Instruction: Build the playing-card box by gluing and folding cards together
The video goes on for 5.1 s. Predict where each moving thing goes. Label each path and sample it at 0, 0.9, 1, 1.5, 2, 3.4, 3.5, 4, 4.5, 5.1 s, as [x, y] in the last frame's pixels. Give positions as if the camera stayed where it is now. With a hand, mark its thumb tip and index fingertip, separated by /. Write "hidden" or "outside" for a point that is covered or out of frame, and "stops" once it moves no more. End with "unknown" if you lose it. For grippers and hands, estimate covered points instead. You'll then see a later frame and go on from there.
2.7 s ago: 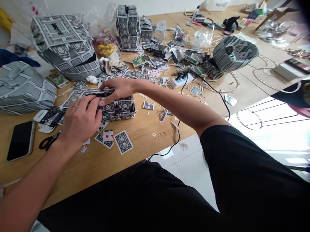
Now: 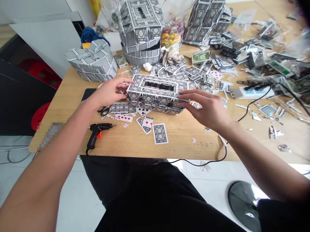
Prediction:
left hand: [127, 98]/[133, 84] [142, 100]/[144, 90] [143, 99]/[144, 90] [144, 98]/[144, 90] [144, 98]/[144, 90] [141, 98]/[139, 90] [140, 98]/[138, 90] [140, 98]/[139, 91] [140, 97]/[139, 91] [137, 98]/[141, 89]
right hand: [183, 103]/[175, 100] [181, 104]/[174, 100] [182, 104]/[174, 101] [184, 107]/[189, 104] [186, 106]/[185, 105] [154, 101]/[148, 93] stops

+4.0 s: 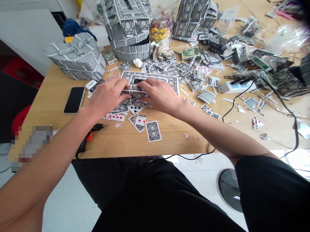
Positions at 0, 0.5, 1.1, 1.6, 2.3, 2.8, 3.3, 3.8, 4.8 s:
right hand: [145, 98]/[139, 90] [144, 98]/[138, 89] [145, 97]/[138, 89] [145, 98]/[138, 90] [150, 95]/[137, 90] [149, 94]/[137, 89] [147, 101]/[136, 90] [144, 97]/[137, 90] [150, 98]/[145, 89]

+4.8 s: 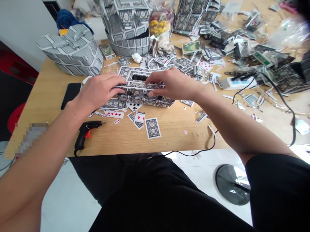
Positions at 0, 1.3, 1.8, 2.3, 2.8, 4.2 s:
rectangular playing-card box with slot: [146, 86] [146, 86] [151, 101] stops
left hand: [125, 90]/[129, 84] [123, 84]/[119, 80] [133, 80]/[134, 76] [148, 98]/[144, 81] [151, 100]/[146, 81] [164, 128]/[150, 109]
right hand: [149, 94]/[145, 85] [162, 74]/[166, 76] [167, 103]/[177, 113] [168, 104]/[176, 113] [154, 104]/[151, 85] [146, 95]/[145, 82]

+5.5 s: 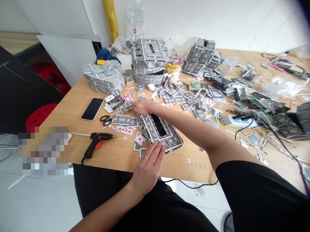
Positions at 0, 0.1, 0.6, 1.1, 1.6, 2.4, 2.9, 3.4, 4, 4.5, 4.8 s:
rectangular playing-card box with slot: [159, 131] [159, 130] [159, 130] [162, 128] [167, 127] [164, 140] [186, 108] [194, 86] [191, 86] stops
left hand: [158, 157]/[165, 147] [158, 157]/[164, 149] [160, 156]/[164, 150] [157, 155]/[152, 139] [144, 139]/[143, 129] [138, 136]/[140, 130] [136, 135]/[138, 133] [138, 144]/[138, 142] [141, 148]/[141, 151] [146, 153]/[137, 160] [145, 154]/[131, 161]
right hand: [130, 107]/[133, 109] [130, 107]/[133, 109] [127, 105]/[134, 109] [156, 98]/[158, 102] [181, 101]/[180, 106] [190, 116]/[190, 118] [211, 108]/[205, 111] [203, 93]/[198, 95] [191, 92]/[188, 94] [167, 124]/[170, 124] [161, 133]/[166, 137]

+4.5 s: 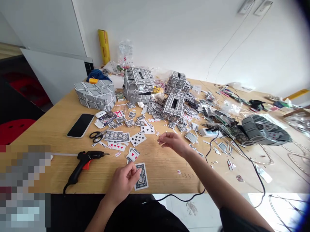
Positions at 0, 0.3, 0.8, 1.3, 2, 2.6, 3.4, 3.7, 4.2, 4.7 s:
face-down creased playing card: [110, 136] [110, 136] [110, 136] [110, 136] [124, 134] [150, 161] [150, 164] [151, 164] [151, 163] [147, 164]
dark playing-card pack with open flap: [107, 119] [107, 119] [107, 119] [107, 119] [107, 119] [107, 119] [106, 121] [112, 121] [125, 126] [142, 129]
left hand: [141, 169]/[131, 178] [140, 170]/[125, 179] [139, 169]/[127, 181] [139, 168]/[128, 179] [138, 170]/[128, 180] [151, 167]/[149, 148] [152, 173]/[147, 159] [152, 174]/[147, 159] [152, 173]/[148, 158] [149, 168]/[146, 154]
right hand: [158, 138]/[161, 138] [154, 147]/[158, 151] [133, 143]/[130, 141] [130, 143]/[124, 140] [126, 141]/[125, 132] [150, 152]/[153, 159] [113, 124]/[101, 116] [115, 126]/[104, 116] [135, 131]/[125, 121] [147, 132]/[138, 124]

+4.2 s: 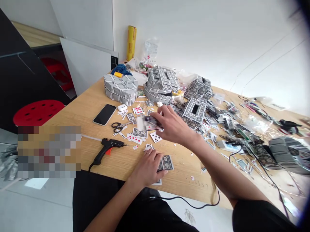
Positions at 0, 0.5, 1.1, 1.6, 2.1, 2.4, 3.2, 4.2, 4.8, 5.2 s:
rectangular playing-card box with slot: [194, 111] [194, 111] [194, 111] [194, 111] [194, 111] [194, 111] [194, 111] [194, 111] [194, 111] [204, 112]
dark playing-card pack with open flap: [150, 122] [163, 128] [161, 143] [196, 132] [211, 125] hidden hidden hidden hidden hidden
left hand: [166, 173]/[164, 158] [166, 167]/[164, 153] [152, 142]/[151, 143] [146, 153]/[147, 152] [144, 157]/[143, 161] [140, 144]/[137, 146] [125, 109]/[124, 109] [180, 159]/[178, 156] [132, 113]/[130, 114] [127, 116]/[127, 115]
right hand: [158, 129]/[150, 118] [167, 132]/[160, 122] [164, 150]/[161, 137] [197, 139]/[201, 128] [215, 125]/[223, 121] [208, 135]/[210, 130] [210, 150]/[207, 146] [182, 169]/[181, 171] [173, 132]/[170, 131] [185, 122]/[184, 116]

